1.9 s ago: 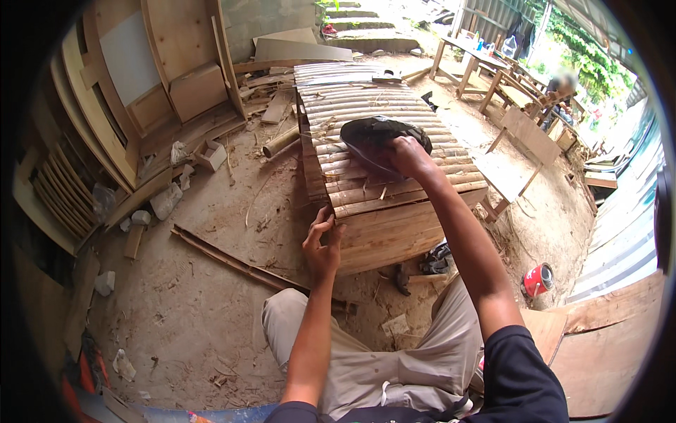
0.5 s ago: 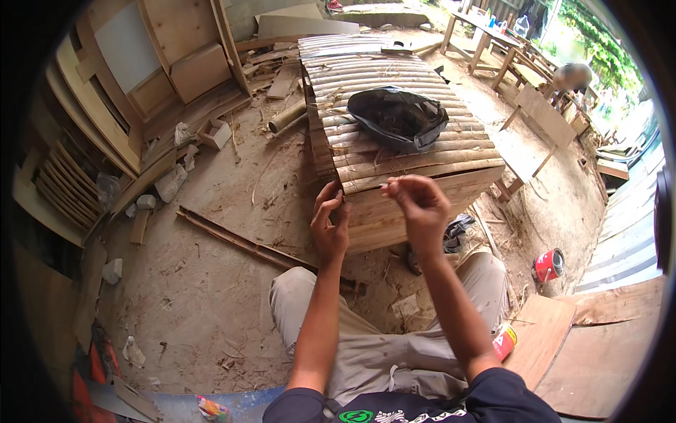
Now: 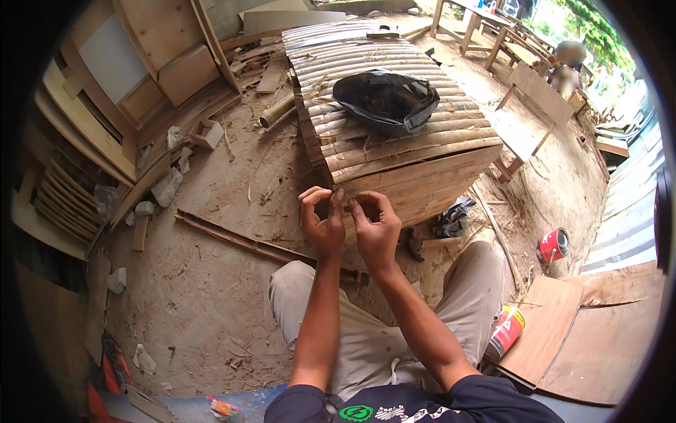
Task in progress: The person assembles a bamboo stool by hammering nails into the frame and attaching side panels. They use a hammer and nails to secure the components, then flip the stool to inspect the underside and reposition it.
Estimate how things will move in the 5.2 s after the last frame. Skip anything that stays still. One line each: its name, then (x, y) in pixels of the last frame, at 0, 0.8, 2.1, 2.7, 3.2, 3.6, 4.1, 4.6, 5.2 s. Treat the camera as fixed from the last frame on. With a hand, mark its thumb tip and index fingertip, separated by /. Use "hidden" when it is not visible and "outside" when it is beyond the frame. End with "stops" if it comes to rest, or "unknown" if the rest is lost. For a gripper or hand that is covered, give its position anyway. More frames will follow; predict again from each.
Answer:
claw hammer: (425, 244) (425, 244) (411, 246) (418, 255) (370, 206) (371, 191) stops
small nail: (346, 201) (348, 207) hidden (325, 211) (344, 192) (353, 194) (366, 198) stops
left hand: (339, 192)/(330, 193) (340, 193)/(344, 204) (386, 232)/(385, 227) (319, 213)/(320, 208) (335, 201)/(332, 196) (339, 205)/(334, 199) (356, 204)/(357, 195) stops
right hand: (354, 204)/(358, 196) (355, 203)/(355, 206) (421, 255)/(420, 244) (423, 252)/(426, 248) (393, 190)/(387, 152) (399, 179)/(390, 146) unknown

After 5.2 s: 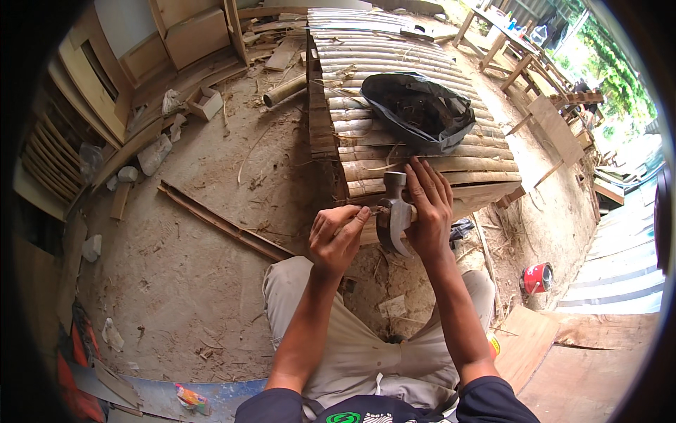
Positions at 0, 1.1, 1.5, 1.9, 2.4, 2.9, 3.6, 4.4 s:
claw hammer: (394, 215) (408, 237) (387, 275) (392, 271) (395, 278) (393, 263) (402, 274) (388, 269)
left hand: (363, 214)/(366, 209) (362, 208)/(364, 205) (362, 208)/(365, 205) (362, 209)/(364, 206) (362, 209)/(363, 206) (359, 206)/(362, 205) (349, 202)/(326, 167) (328, 196)/(325, 182)
right hand: (408, 198)/(409, 164) (410, 228)/(410, 204) (374, 270)/(381, 268) (375, 260)/(382, 258) (380, 264)/(385, 260) (378, 256)/(383, 256) (381, 282)/(384, 275) (375, 279)/(374, 273)

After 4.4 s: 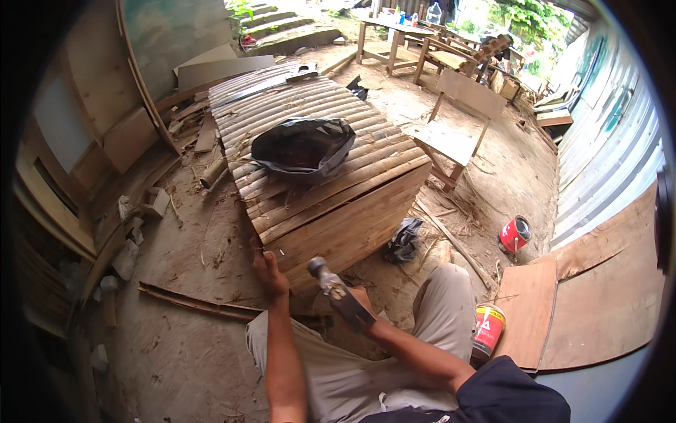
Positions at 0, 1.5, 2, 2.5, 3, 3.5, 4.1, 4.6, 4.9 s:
claw hammer: (339, 293) (327, 281) (317, 280) (324, 292) (321, 297) (320, 282) (344, 275) (327, 258) (332, 256)
left hand: (264, 251)/(262, 240) (271, 248)/(264, 222) (268, 248)/(267, 238) (262, 248)/(268, 261) (261, 249)/(263, 245) (266, 250)/(260, 234) (270, 247)/(264, 223) stops
right hand: (330, 306)/(330, 301) (317, 292)/(322, 289) (312, 293)/(321, 290) (314, 291)/(319, 289) (309, 296)/(312, 287) (311, 295)/(312, 288) (344, 294)/(326, 294) (344, 261)/(326, 297) (349, 254)/(334, 292)

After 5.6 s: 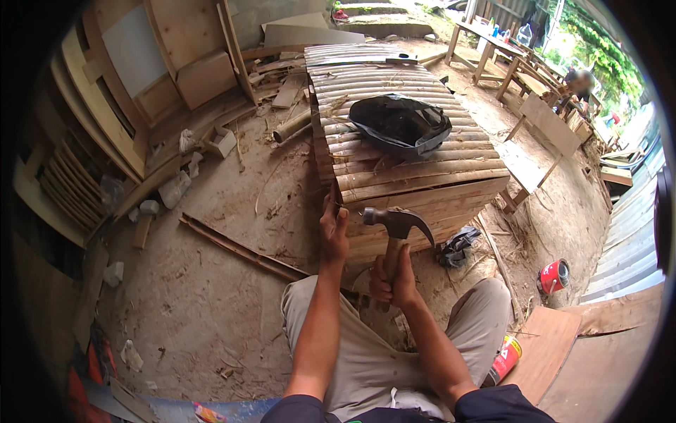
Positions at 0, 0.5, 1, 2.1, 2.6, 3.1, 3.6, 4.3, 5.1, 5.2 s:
claw hammer: (395, 235) (396, 238) (401, 251) (386, 263) (388, 262) (390, 284) (374, 244) (385, 304) (382, 263) (385, 280)
left hand: (344, 209)/(339, 183) (345, 208)/(339, 181) (344, 208)/(339, 185) (344, 210)/(331, 180) (345, 210)/(331, 182) (345, 207)/(327, 180) (344, 207)/(324, 181) (307, 205)/(326, 182) (302, 196)/(322, 178) (304, 197)/(323, 178)
right hand: (414, 241)/(386, 274) (410, 251)/(378, 273) (401, 267)/(376, 270) (372, 265)/(377, 270) (367, 267)/(373, 268) (368, 269)/(374, 271) (365, 267)/(371, 262) (369, 296)/(376, 286) (378, 272)/(384, 271) (380, 287)/(385, 287)

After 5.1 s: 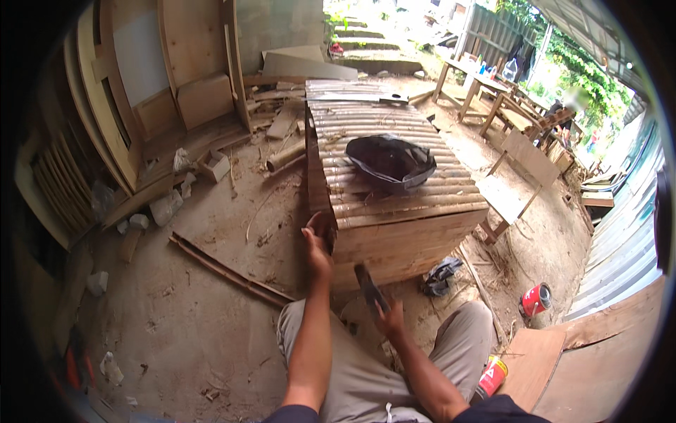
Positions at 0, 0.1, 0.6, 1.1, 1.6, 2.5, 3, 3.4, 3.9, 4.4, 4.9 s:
black plastic bag of nails: (391, 162) (391, 162) (391, 162) (391, 162) (391, 162) (391, 162) (396, 168) (487, 220) (478, 304) (458, 307) (458, 307)
claw hammer: (372, 290) (375, 305) (363, 309) (357, 301) (359, 276) (406, 313) stops
left hand: (300, 224)/(318, 208) (300, 226)/(318, 209) (297, 226)/(317, 211) (296, 229)/(317, 217) (297, 229)/(317, 214) (305, 234)/(307, 224) (355, 218)/(338, 200) (358, 215)/(351, 201) (452, 267)/(459, 249) (431, 169)/(426, 149) (397, 163)/(377, 147)
right hand: (367, 298)/(373, 298) (370, 311)/(374, 312) (361, 317)/(365, 316) (356, 311)/(365, 305) (361, 290)/(369, 290) (412, 256)/(419, 250) (423, 189)/(423, 171) (508, 228)/(511, 213) (483, 315)/(488, 302) (491, 251)/(495, 244) (454, 159)/(456, 148)

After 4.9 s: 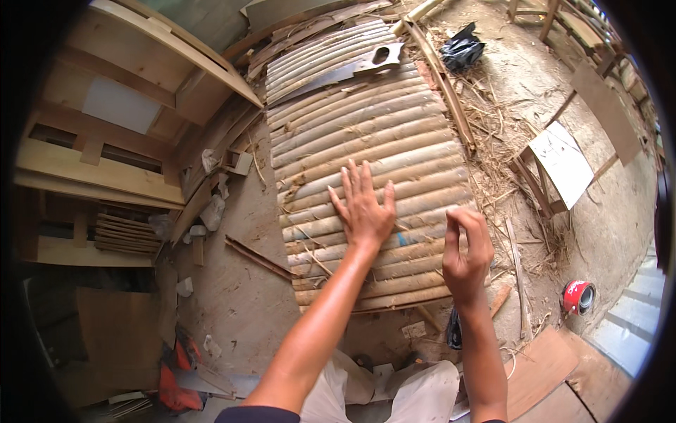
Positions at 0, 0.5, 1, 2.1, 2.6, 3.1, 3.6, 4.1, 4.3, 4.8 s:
bamboo-slat stool: (364, 174) (364, 174) (364, 174) (361, 174) (366, 183) (380, 186) (341, 241) (334, 140) (350, 71) (355, 91)
hand saw: (346, 72) (344, 80) (532, 177) (465, 327) stops
left hand: (389, 185)/(361, 162) (394, 202)/(367, 174) (391, 198)/(365, 171) (388, 202)/(362, 173) (333, 225)/(323, 191) (293, 269)/(317, 270) (165, 224)/(207, 236) (161, 115)/(197, 128) (186, 90)/(218, 107) (177, 111)/(220, 123)
right hand: (450, 220)/(452, 207) (377, 91)/(384, 74) (544, 234)/(528, 237) (485, 222)/(474, 256) (493, 224)/(475, 241) (490, 223)/(477, 237) (506, 196)/(452, 235) (487, 141)/(474, 162) (471, 22)/(471, 88) (483, 36)/(502, 102)

